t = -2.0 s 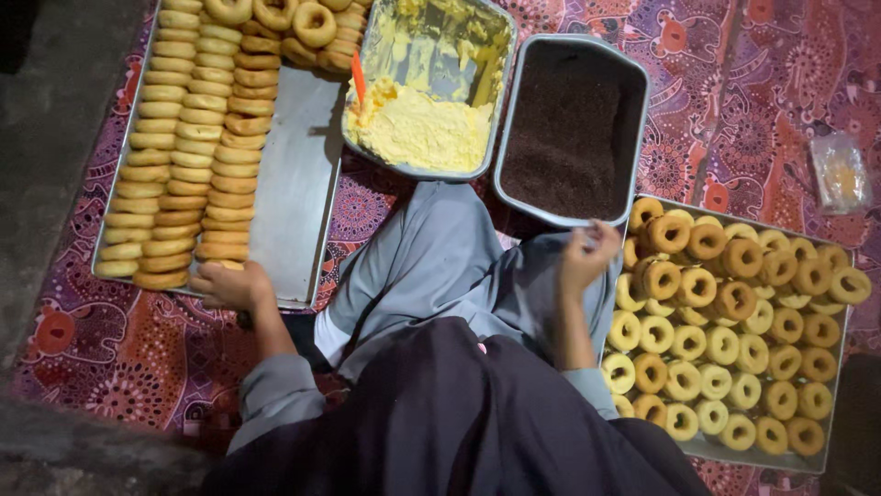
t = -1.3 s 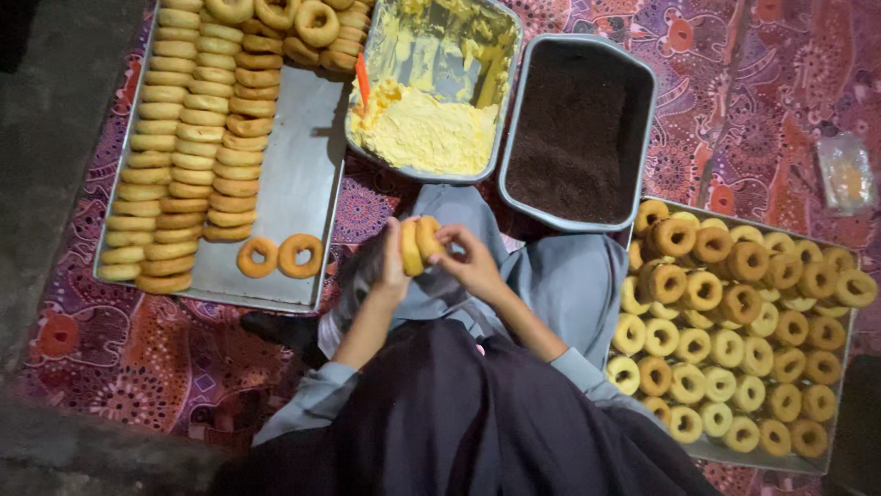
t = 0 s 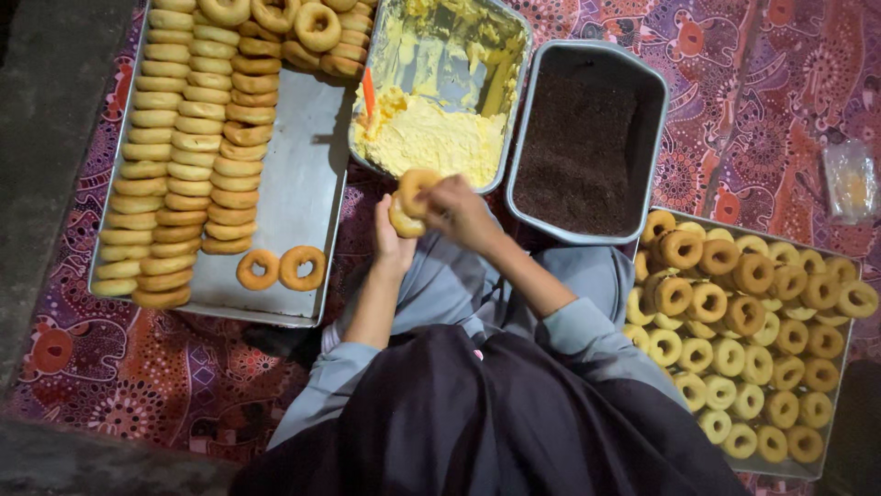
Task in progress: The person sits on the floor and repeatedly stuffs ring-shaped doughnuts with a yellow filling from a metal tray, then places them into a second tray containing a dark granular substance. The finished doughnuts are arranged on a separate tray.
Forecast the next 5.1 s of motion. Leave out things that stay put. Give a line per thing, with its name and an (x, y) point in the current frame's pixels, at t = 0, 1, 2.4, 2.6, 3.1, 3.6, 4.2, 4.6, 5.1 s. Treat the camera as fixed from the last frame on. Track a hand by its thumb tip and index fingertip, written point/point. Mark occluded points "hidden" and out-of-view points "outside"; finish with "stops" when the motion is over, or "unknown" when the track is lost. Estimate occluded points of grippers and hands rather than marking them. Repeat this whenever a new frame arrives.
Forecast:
golden ring doughnut: (418, 190) (485, 194) (698, 240) (818, 332) (778, 332) (702, 302) stops
golden ring doughnut: (405, 219) (474, 218) (694, 251) (808, 338) hidden hidden hidden hidden hidden
browned ring doughnut: (257, 269) (257, 269) (257, 269) (257, 269) (257, 269) (247, 260) (322, 245) (440, 264) (426, 147)
golden ring doughnut: (301, 267) (301, 267) (301, 267) (301, 267) (301, 267) (301, 267) (327, 263) (413, 268) (377, 208)
left hand: (382, 196)/(405, 190) (459, 197)/(485, 189) (610, 209)/(613, 203) (514, 194)/(522, 187) (317, 263)/(316, 257) (252, 251)/(229, 266) (318, 244)/(292, 230) (403, 246)/(406, 239) (339, 201)/(368, 191)
right hand: (433, 216)/(426, 194) (500, 223)/(504, 206) (730, 253)/(713, 238) (854, 348)/(842, 327) (796, 328)/(788, 335) (718, 309)/(729, 311) (587, 264)/(601, 254) (438, 299)/(445, 283) (414, 163)/(412, 151)

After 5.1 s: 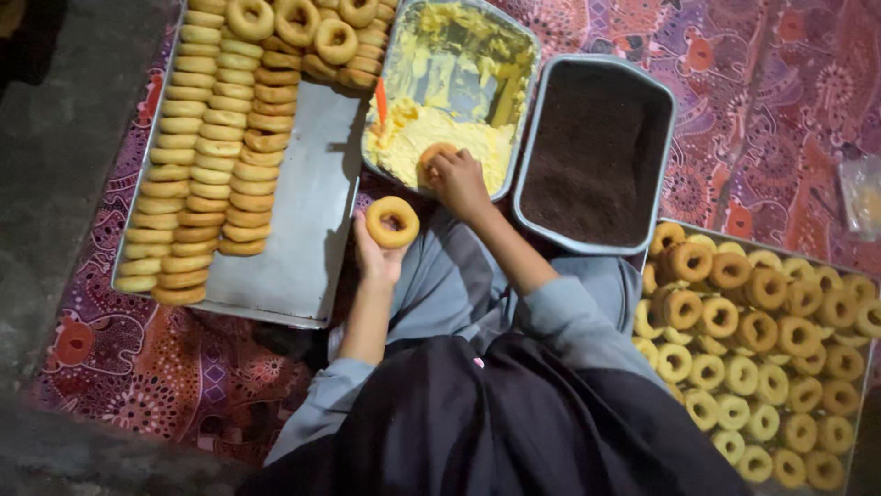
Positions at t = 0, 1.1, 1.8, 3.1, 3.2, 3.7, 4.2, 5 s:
browned ring doughnut: (438, 163) (424, 196) (474, 205) (591, 186) (609, 191) (877, 363) (836, 364) (828, 358)
golden ring doughnut: (391, 222) (399, 218) (434, 213) (560, 196) (590, 191) (854, 365) hidden hidden
left hand: (354, 215)/(382, 206) (373, 213)/(392, 197) (413, 213)/(434, 198) (551, 182)/(568, 182) (575, 185)/(589, 188) (413, 205)/(411, 198) (274, 275)/(271, 275) (314, 251)/(296, 250)
right hand: (427, 178)/(424, 166) (423, 216)/(421, 200) (468, 222)/(471, 204) (623, 193)/(656, 175) (630, 197)/(634, 189) outside (868, 370)/(848, 386) (486, 285)/(492, 263)

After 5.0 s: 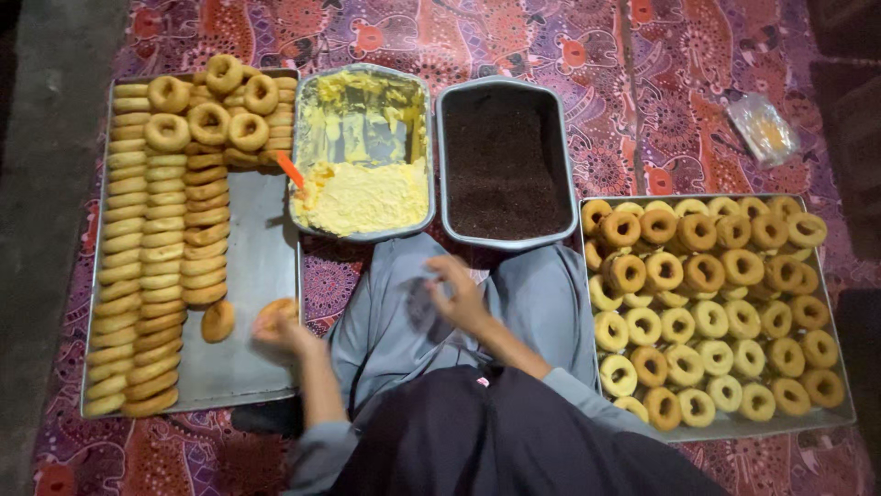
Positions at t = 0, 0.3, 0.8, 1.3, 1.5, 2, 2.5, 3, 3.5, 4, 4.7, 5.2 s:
golden ring doughnut: (279, 314) (388, 276) (351, 277) (334, 234) (363, 193) (365, 195) (331, 230) (359, 221) (509, 178) (529, 186) (529, 199) (824, 297)
golden ring doughnut: (270, 322) (370, 301) (328, 289) (324, 249) (329, 243) (332, 240) (331, 249) (330, 242) (434, 209) (499, 176) (550, 181) (851, 284)
left hand: (275, 303)/(259, 306) (373, 292)/(356, 281) (314, 276)/(344, 267) (314, 250)/(336, 237) (316, 251)/(336, 239) (316, 248)/(340, 235) (323, 248)/(343, 233) (316, 252)/(339, 233) (424, 218)/(433, 213) (490, 193)/(488, 195) (498, 199)/(509, 199) (426, 213)/(437, 210)
right hand: (429, 283)/(427, 262) (394, 278)/(385, 256) (375, 293)/(353, 276) (348, 253)/(338, 240) (367, 213)/(355, 199) (364, 208)/(354, 199) (341, 246)/(334, 231) (364, 240)/(355, 223) (501, 192)/(502, 186) (549, 186)/(540, 177) (555, 193)/(551, 183) (849, 295)/(844, 292)

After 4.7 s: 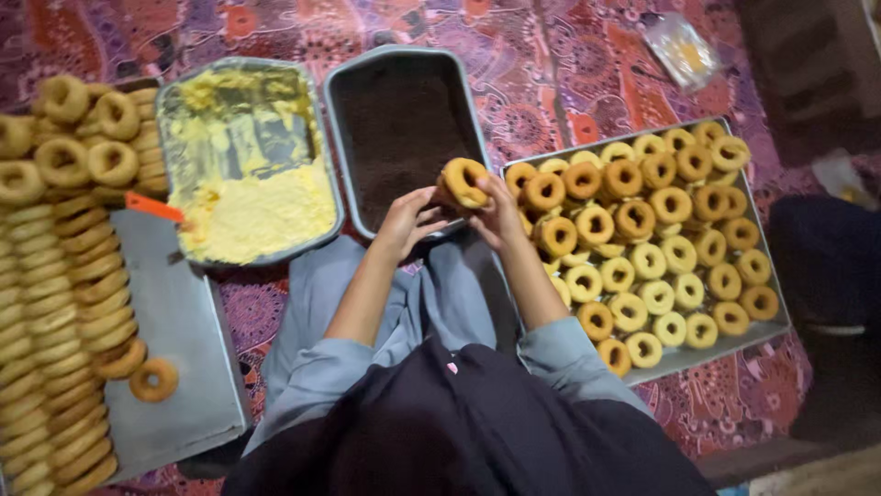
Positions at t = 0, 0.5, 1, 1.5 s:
golden ring doughnut: (458, 190) (764, 235) hidden hidden
golden ring doughnut: (468, 180) (786, 225) (759, 189) (781, 190)
left hand: (425, 194)/(439, 190) (350, 227)/(363, 218) (302, 231)/(313, 221) (475, 256)/(486, 261)
right hand: (484, 181)/(479, 167) (786, 230)/(782, 227) (762, 187)/(754, 185) (618, 202)/(619, 190)

